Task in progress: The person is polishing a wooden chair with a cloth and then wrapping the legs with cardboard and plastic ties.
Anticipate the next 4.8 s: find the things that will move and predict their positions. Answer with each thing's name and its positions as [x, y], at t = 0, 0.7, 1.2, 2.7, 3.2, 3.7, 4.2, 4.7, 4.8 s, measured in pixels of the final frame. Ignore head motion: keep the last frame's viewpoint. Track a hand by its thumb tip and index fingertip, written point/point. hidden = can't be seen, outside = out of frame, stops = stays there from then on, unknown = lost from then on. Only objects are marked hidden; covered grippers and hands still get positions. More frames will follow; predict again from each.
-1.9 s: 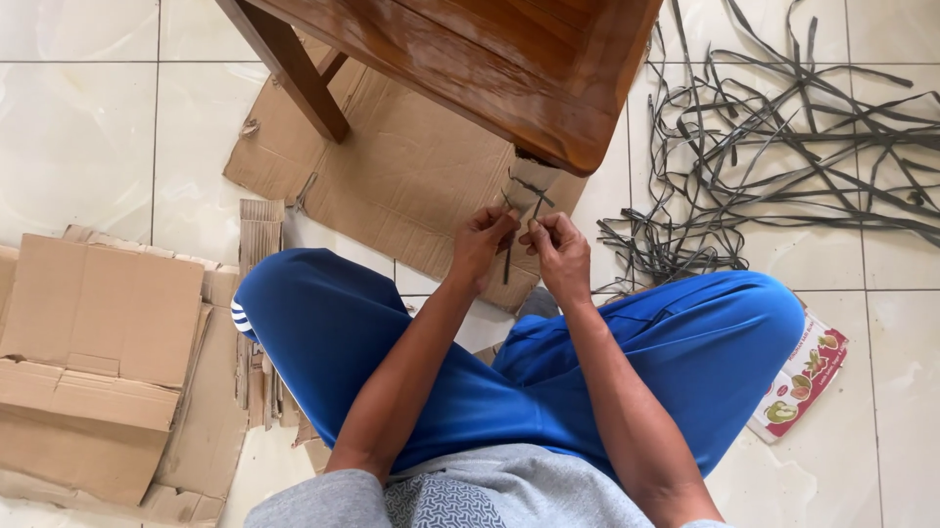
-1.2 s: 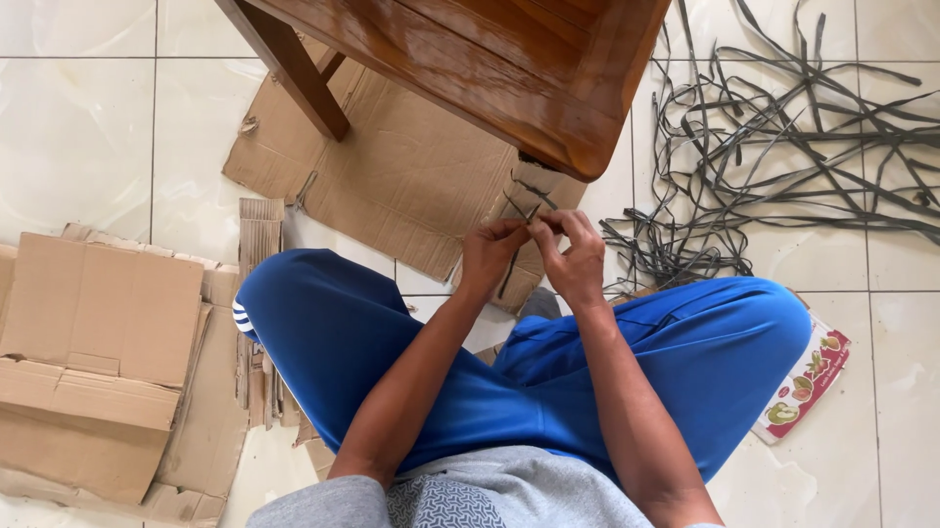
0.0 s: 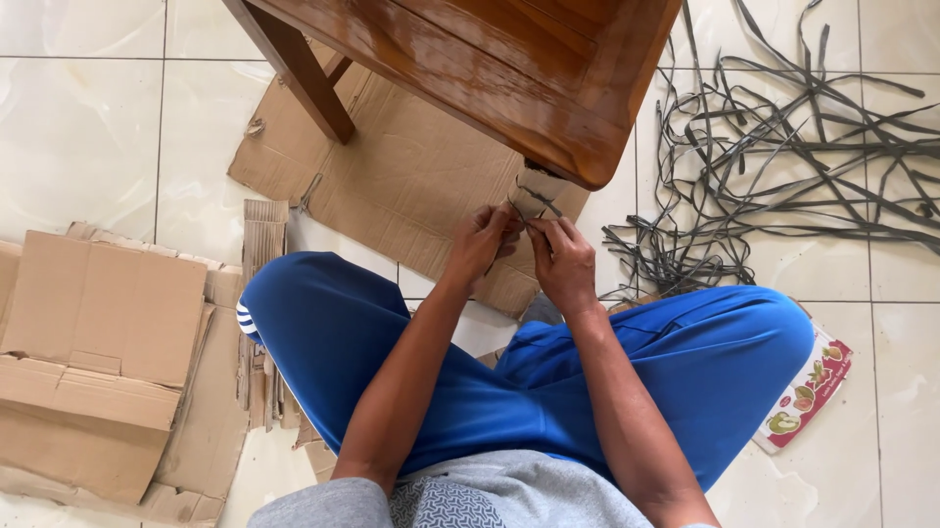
left hand: [504, 205]/[513, 218] [522, 226]/[521, 218] [521, 244]/[517, 241] [505, 237]/[514, 235] [527, 217]/[524, 215] [523, 210]/[524, 210] [522, 217]/[522, 220] [527, 221]/[521, 215] [527, 219]/[522, 213]

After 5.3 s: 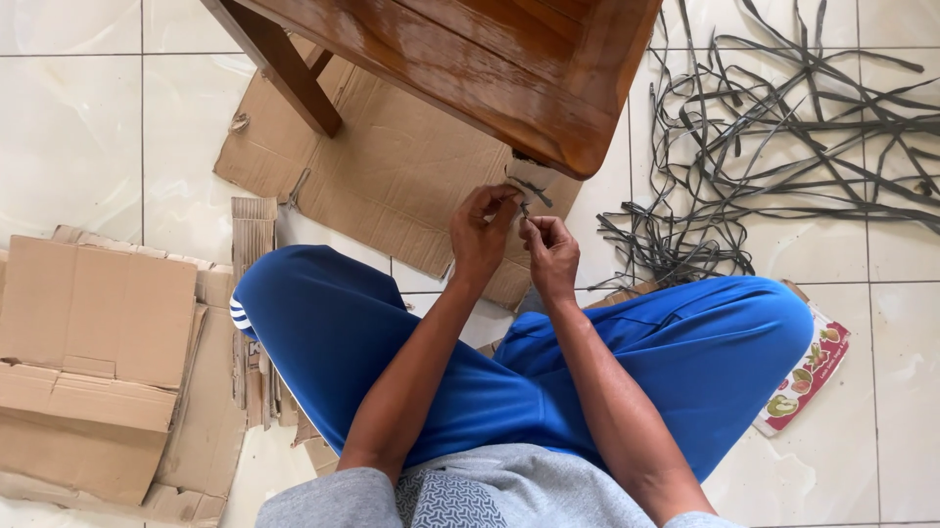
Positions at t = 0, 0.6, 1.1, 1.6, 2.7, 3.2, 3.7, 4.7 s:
black plastic tie: [524, 210] [527, 210] [525, 209] [519, 188] stops
black plastic tie: hidden hidden hidden hidden [634, 224] [545, 230] [577, 200] [527, 183]
left hand: [517, 199]/[517, 196] [522, 202]/[521, 195] [522, 201]/[517, 194] [499, 203]/[503, 214] [526, 264]/[524, 263] [548, 234]/[547, 230] [490, 214]/[485, 210] [473, 190]/[469, 190]
right hand: [524, 221]/[526, 226] [520, 225]/[520, 228] [520, 228]/[520, 226] [531, 239]/[535, 231] [637, 233]/[632, 232] [550, 248]/[549, 235] [588, 205]/[588, 209] [546, 181]/[545, 188]

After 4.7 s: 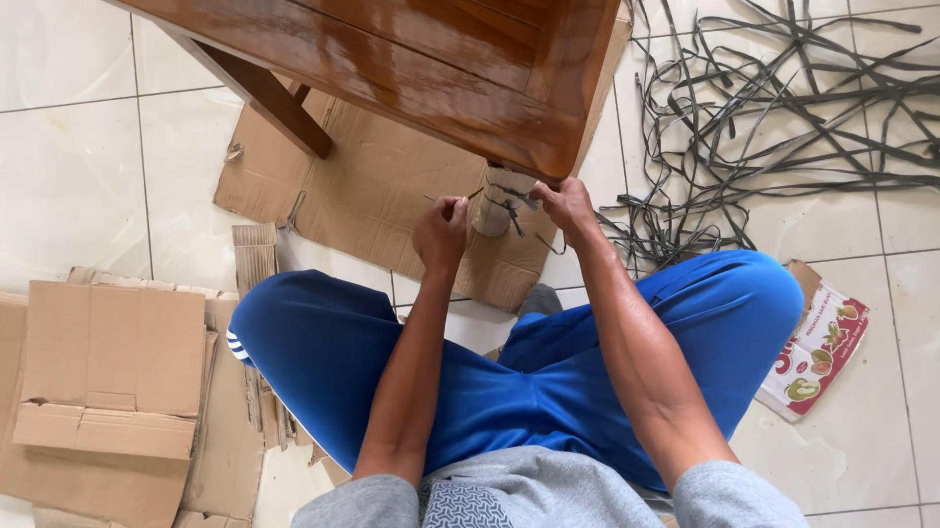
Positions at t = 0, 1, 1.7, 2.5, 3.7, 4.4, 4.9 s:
black plastic tie: [517, 194] [517, 231] [509, 236] [494, 228] [488, 221] [491, 228] [498, 220]
left hand: [463, 203]/[460, 203] [509, 237]/[507, 237] [516, 240]/[512, 239] [492, 250]/[497, 237] [492, 232]/[492, 222] [476, 242]/[478, 241] [469, 231]/[467, 233]
right hand: [535, 191]/[534, 198] [524, 239]/[521, 235] [518, 254]/[517, 246] [496, 236]/[496, 233] [493, 233]/[488, 228] [507, 231]/[508, 226] [525, 217]/[531, 216]

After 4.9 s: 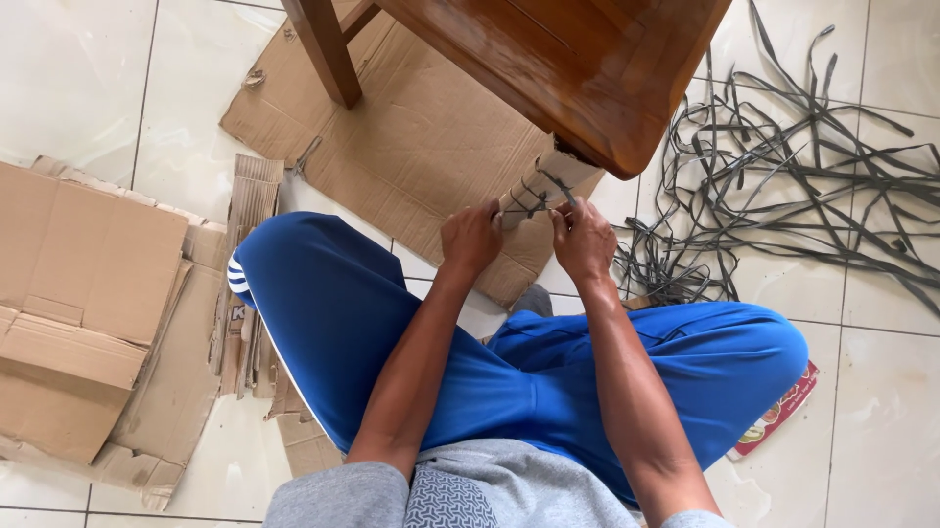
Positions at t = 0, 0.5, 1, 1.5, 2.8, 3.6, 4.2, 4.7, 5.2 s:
left hand: [500, 216]/[495, 218] [504, 219]/[514, 216] [507, 229]/[514, 226] [508, 229]/[508, 223] [523, 217]/[522, 220] [520, 217]/[520, 211] [527, 203]/[527, 204] [531, 203]/[530, 202] [514, 194]/[524, 204]
right hand: [554, 215]/[561, 215] [550, 220]/[551, 215] [527, 230]/[526, 216] [519, 224]/[520, 217] [530, 223]/[528, 215] [521, 227]/[525, 219] [521, 225]/[522, 229] [517, 232]/[518, 231] [527, 247]/[529, 242]

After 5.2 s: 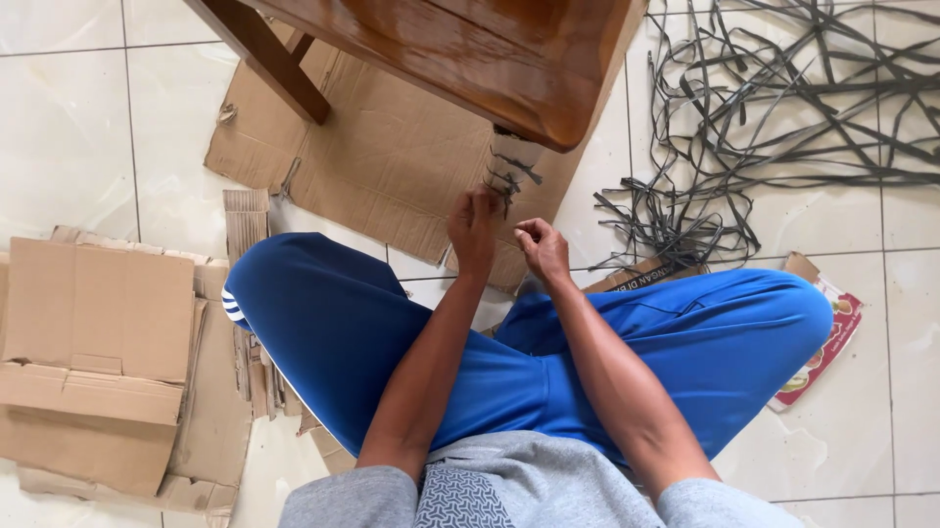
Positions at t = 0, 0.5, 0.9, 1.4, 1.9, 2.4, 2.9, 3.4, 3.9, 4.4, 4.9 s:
black plastic tie: hidden hidden hidden hidden [599, 224] [587, 201] [528, 241] [548, 229] [568, 174] [538, 167] [527, 174]
left hand: [481, 189]/[493, 197] [523, 248]/[520, 249] [525, 255]/[524, 255] [522, 256]/[524, 257] [523, 256]/[523, 256] [526, 254]/[527, 251] [529, 234]/[525, 237] [483, 215]/[484, 217] [479, 188]/[491, 164] [491, 184]/[499, 158] [486, 175]/[491, 164]
right hand: [514, 236]/[516, 230] [617, 232]/[621, 226] [627, 247]/[636, 237] [619, 226]/[615, 217] [607, 238]/[605, 220] [598, 214]/[582, 207] [538, 248]/[531, 241] [545, 235]/[549, 237] [573, 183]/[570, 187] [548, 155]/[545, 156] [531, 155]/[533, 161]

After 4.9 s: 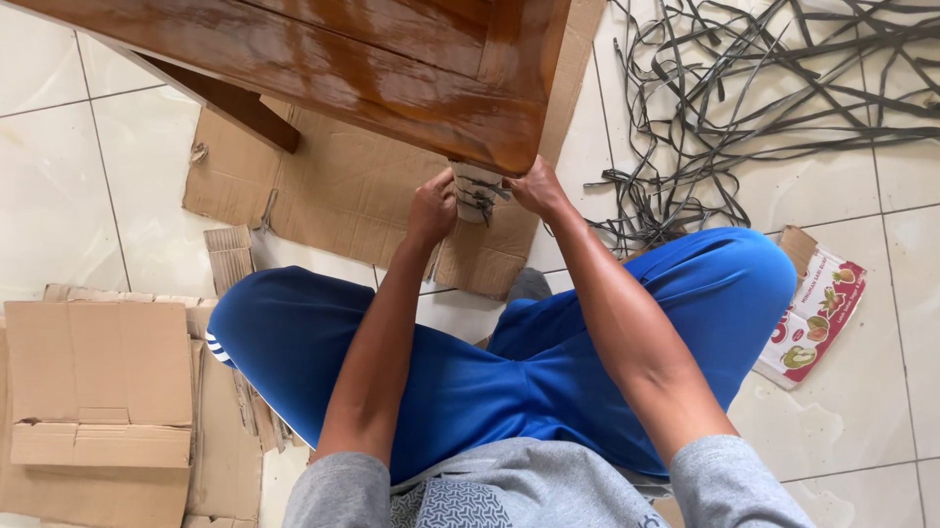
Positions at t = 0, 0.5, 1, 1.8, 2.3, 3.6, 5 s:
black plastic tie: [496, 182] [461, 198] [468, 194] [484, 223] [474, 249] [463, 240] [461, 237]
left hand: [454, 187]/[458, 175] [451, 204]/[451, 201] [451, 204]/[451, 200] [467, 242]/[466, 240] [478, 247]/[476, 250] [468, 256]/[467, 249] [466, 244]/[464, 234]
right hand: [498, 162]/[501, 168] [499, 180]/[499, 184] [496, 188]/[499, 194] [503, 236]/[501, 239] [471, 269]/[471, 268] [469, 245]/[463, 239] [468, 245]/[462, 239]

